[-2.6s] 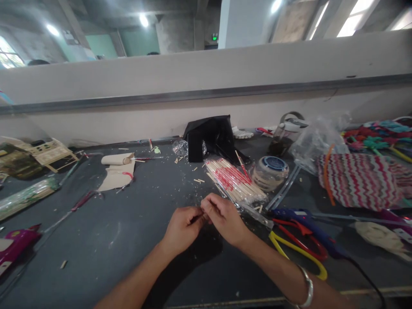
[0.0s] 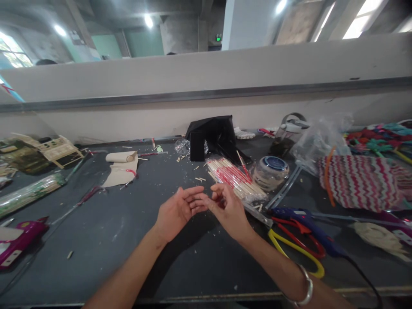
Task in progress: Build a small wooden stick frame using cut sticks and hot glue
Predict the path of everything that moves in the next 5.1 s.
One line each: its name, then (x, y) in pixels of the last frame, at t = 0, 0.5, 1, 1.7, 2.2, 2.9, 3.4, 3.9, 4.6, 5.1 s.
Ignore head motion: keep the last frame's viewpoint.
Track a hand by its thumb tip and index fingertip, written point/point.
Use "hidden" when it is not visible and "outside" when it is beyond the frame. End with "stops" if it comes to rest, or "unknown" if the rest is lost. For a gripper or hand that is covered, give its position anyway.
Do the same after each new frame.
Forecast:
left hand: (183, 186)/(203, 190) (179, 183)/(195, 184) (170, 178)/(166, 196) outside (118, 258)/(121, 230) (194, 307)/(200, 242) (155, 249)/(195, 231) (172, 271)/(193, 229) (186, 251)/(194, 242) (187, 268)/(197, 255)
right hand: (207, 198)/(210, 193) (209, 195)/(213, 205) (212, 195)/(211, 194) (171, 265)/(167, 252) (247, 267)/(271, 293) (210, 303)/(200, 264) (231, 255)/(230, 226) (209, 239)/(206, 237) (213, 247)/(211, 255) (199, 256)/(196, 267)

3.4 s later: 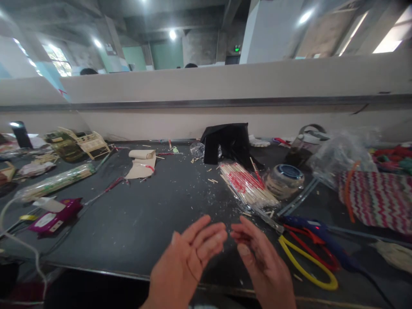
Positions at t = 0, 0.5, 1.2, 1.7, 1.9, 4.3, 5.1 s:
left hand: (179, 227)/(211, 219) (193, 245)/(209, 218) (198, 241)/(207, 234) (198, 256)/(208, 246) (204, 270)/(209, 253) unknown
right hand: (242, 247)/(242, 222) (222, 230)/(220, 228) (223, 242)/(221, 250) (210, 249)/(206, 258) (209, 275)/(208, 283) unknown

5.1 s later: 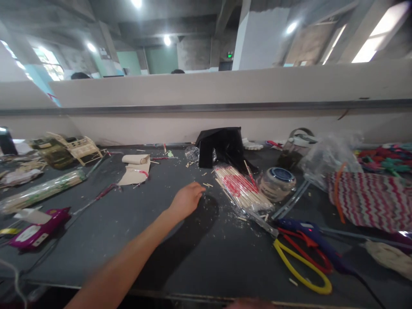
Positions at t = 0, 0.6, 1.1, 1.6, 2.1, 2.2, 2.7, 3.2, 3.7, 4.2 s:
short cut wooden stick: (206, 185) (206, 195) (205, 204) (207, 210) (207, 206) stops
short cut wooden stick: (210, 185) (207, 191) (203, 198) (207, 206) hidden hidden hidden hidden hidden hidden
left hand: (199, 194)/(207, 193) (209, 191)/(208, 186) (207, 204)/(204, 204) (207, 212)/(205, 214) (208, 209)/(205, 208) (207, 206)/(203, 206) (203, 203)/(203, 203) (203, 202)/(204, 202) (203, 203)/(204, 202) (205, 206)/(204, 202)

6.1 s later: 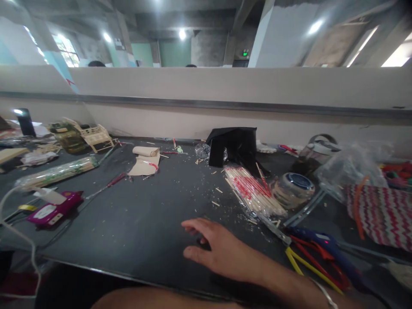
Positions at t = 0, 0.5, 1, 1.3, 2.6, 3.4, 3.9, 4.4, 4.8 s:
scissors with red and yellow handles: (296, 249) (296, 249) (296, 249) (296, 249) (295, 248) (270, 225) (253, 211) stops
short cut wooden stick: (216, 203) (216, 203) (208, 208) stops
short cut wooden stick: (214, 173) (214, 173) (214, 173) (215, 169) (219, 204) (215, 202) stops
right hand: (186, 250)/(182, 224) (165, 248)/(162, 233) (216, 208)/(211, 210) (219, 208)/(217, 211) (305, 263)/(293, 238) unknown

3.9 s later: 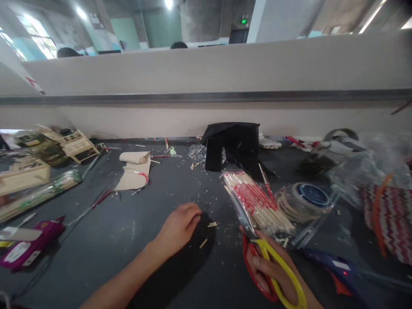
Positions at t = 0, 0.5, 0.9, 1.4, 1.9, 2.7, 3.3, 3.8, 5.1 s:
scissors with red and yellow handles: (257, 245) (255, 241) (256, 238) (254, 238) (253, 238) (253, 239) (253, 240) (246, 238) (243, 241)
slatted wooden stick frame: (23, 179) (23, 179) (23, 179) (73, 184) (112, 188) (180, 217) (178, 221) (174, 223) (168, 215)
left hand: (198, 216)/(203, 214) (197, 211)/(202, 209) (164, 209)/(163, 207) unknown
right hand: (251, 251)/(242, 238) (249, 247)/(243, 225) (249, 245)/(244, 225) (248, 245)/(241, 227) (248, 245)/(242, 225) (245, 246)/(240, 228) (245, 246)/(242, 242) (239, 234)/(234, 221) (215, 218)/(213, 205)

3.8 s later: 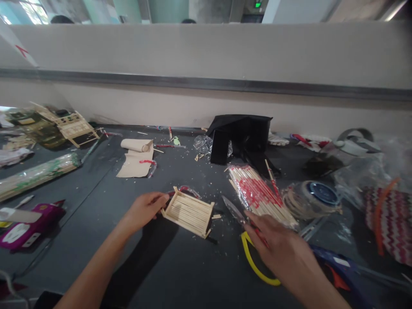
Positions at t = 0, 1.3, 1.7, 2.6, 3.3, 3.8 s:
slatted wooden stick frame: (189, 214) (190, 210) (186, 223) (183, 220) (186, 211) (199, 240)
left hand: (170, 196)/(170, 205) (179, 200)/(182, 197) (184, 211)/(187, 205) (183, 209)/(186, 204) (190, 222)/(183, 215) (189, 268)/(196, 248)
right hand: (245, 228)/(239, 214) (222, 210)/(219, 198) (197, 206)/(192, 190) (197, 199)/(192, 190) (225, 234)/(218, 229) (234, 252)/(228, 245)

